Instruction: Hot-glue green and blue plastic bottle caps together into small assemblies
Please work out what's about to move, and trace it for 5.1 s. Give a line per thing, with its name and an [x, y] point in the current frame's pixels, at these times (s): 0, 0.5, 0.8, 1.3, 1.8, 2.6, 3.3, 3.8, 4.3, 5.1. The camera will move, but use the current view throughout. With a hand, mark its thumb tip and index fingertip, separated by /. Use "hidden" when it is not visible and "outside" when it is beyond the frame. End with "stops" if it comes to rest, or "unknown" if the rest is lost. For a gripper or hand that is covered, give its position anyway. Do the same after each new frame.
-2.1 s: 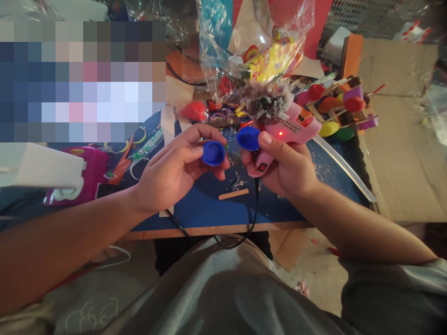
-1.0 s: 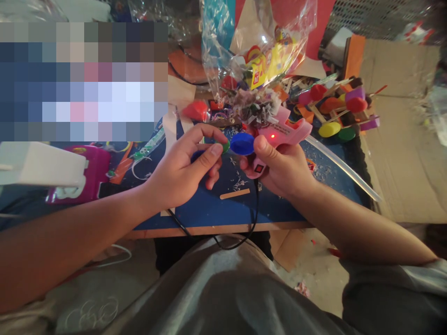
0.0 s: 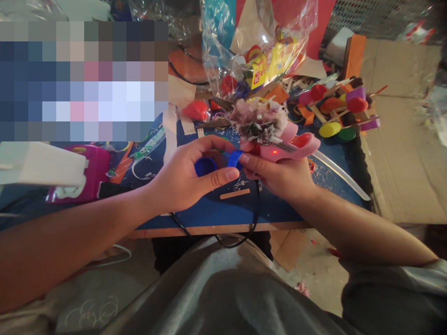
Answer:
pink hot glue gun: [272, 138] [273, 143] [272, 144] [266, 146] [265, 145] [269, 142] [267, 140] [270, 146] [274, 137] [277, 133]
left hand: [253, 174]/[233, 159] [256, 181]/[236, 164] [256, 184]/[235, 162] [246, 172]/[224, 149] [250, 168]/[224, 157] [254, 174]/[229, 159] [250, 180]/[226, 156] [254, 182]/[229, 164] [253, 179]/[223, 160] [254, 177]/[226, 159]
right hand: [231, 159]/[242, 154] [228, 165]/[244, 161] [224, 168]/[247, 165] [225, 176]/[243, 160] [232, 166]/[233, 153] [236, 165]/[245, 168] [229, 163]/[248, 168] [232, 168]/[238, 168] [236, 162]/[248, 161] [234, 173]/[254, 153]

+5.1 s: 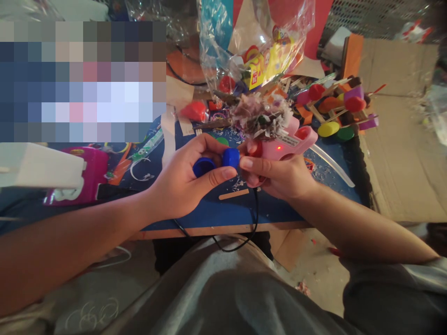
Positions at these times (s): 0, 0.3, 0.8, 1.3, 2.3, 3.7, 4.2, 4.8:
blue bottle cap: [231, 158] [230, 158] [229, 158] [231, 159] [230, 155] [225, 151] stops
left hand: [252, 178]/[224, 159] [249, 176]/[224, 159] [251, 178]/[221, 158] [248, 173]/[225, 163] [249, 168]/[225, 164] [240, 144]/[226, 170] [249, 164]/[227, 174] [246, 164]/[228, 171]
right hand: [231, 174]/[252, 153] [229, 174]/[251, 152] [229, 172]/[246, 153] [228, 173]/[252, 154] [230, 173]/[253, 154] [220, 165]/[234, 163] [226, 183]/[235, 174] [227, 181]/[236, 169]

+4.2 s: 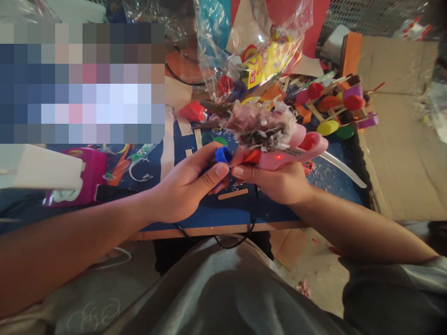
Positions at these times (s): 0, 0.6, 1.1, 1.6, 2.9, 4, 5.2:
pink hot glue gun: [276, 140] [272, 134] [275, 132] [275, 134] [272, 131] [275, 132] [274, 143]
blue bottle cap: hidden hidden hidden [214, 185] hidden [214, 185] [206, 171]
left hand: [246, 164]/[226, 174] [243, 164]/[226, 171] [243, 153]/[226, 172] [242, 155]/[230, 174] [237, 161]/[221, 172] [240, 163]/[224, 175] [240, 176]/[226, 172]
right hand: [223, 183]/[233, 174] [225, 181]/[234, 169] [224, 176]/[226, 158] [230, 167]/[230, 166] [229, 163]/[225, 155] [232, 166]/[236, 162] [223, 184]/[228, 179]

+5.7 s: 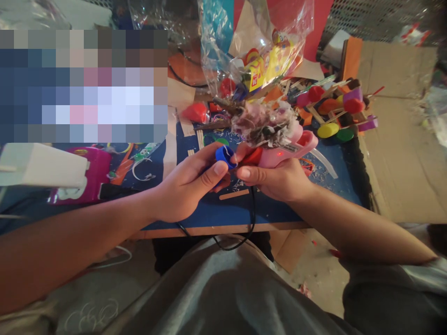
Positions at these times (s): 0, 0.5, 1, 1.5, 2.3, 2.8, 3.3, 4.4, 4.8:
pink hot glue gun: [276, 140] [276, 143] [276, 146] [277, 142] [278, 142] [284, 136] [279, 144] [280, 148] [290, 127]
blue bottle cap: [208, 172] [208, 173] [209, 169] [206, 170] hidden hidden [216, 189] stops
blue bottle cap: [226, 157] [225, 158] [227, 157] [227, 159] [227, 159] [226, 160] [227, 161] [227, 161] [228, 168]
left hand: [238, 161]/[228, 173] [246, 172]/[231, 172] [244, 172]/[231, 167] [243, 169]/[228, 174] [245, 170]/[230, 177] [246, 167]/[227, 181] [241, 168]/[229, 180] [238, 158]/[233, 181] [245, 174]/[231, 189]

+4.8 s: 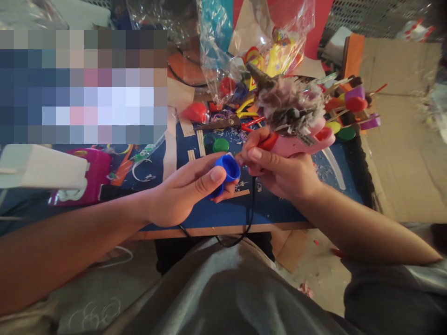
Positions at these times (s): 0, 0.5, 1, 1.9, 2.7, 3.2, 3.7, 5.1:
pink hot glue gun: [292, 127] [278, 142] [284, 145] hidden [278, 147] [286, 136] [280, 150] [278, 150]
blue bottle cap: [217, 191] [210, 175] [210, 171] [205, 172] [208, 173] [208, 174] [205, 168] [205, 171]
blue bottle cap: [228, 168] [237, 175] [234, 178] [229, 166] [230, 165] [233, 168] [230, 166] [230, 162]
left hand: [246, 175]/[232, 190] [247, 179]/[228, 191] [241, 174]/[230, 180] [242, 180]/[225, 163] [249, 189]/[234, 167] [254, 190]/[233, 164] [248, 189]/[226, 163] [250, 183]/[225, 161]
right hand: [243, 154]/[243, 152] [225, 171]/[229, 165] [228, 174]/[231, 164] unknown

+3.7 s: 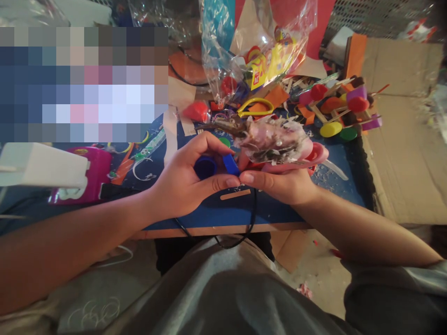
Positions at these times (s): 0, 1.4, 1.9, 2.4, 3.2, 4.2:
pink hot glue gun: [281, 150] [280, 149] [282, 145] [283, 142] [281, 149] [285, 139]
left hand: [249, 188]/[227, 162] [251, 183]/[226, 161] [246, 179]/[227, 160] [247, 186]/[232, 158] [242, 175]/[234, 151] [245, 177]/[232, 157]

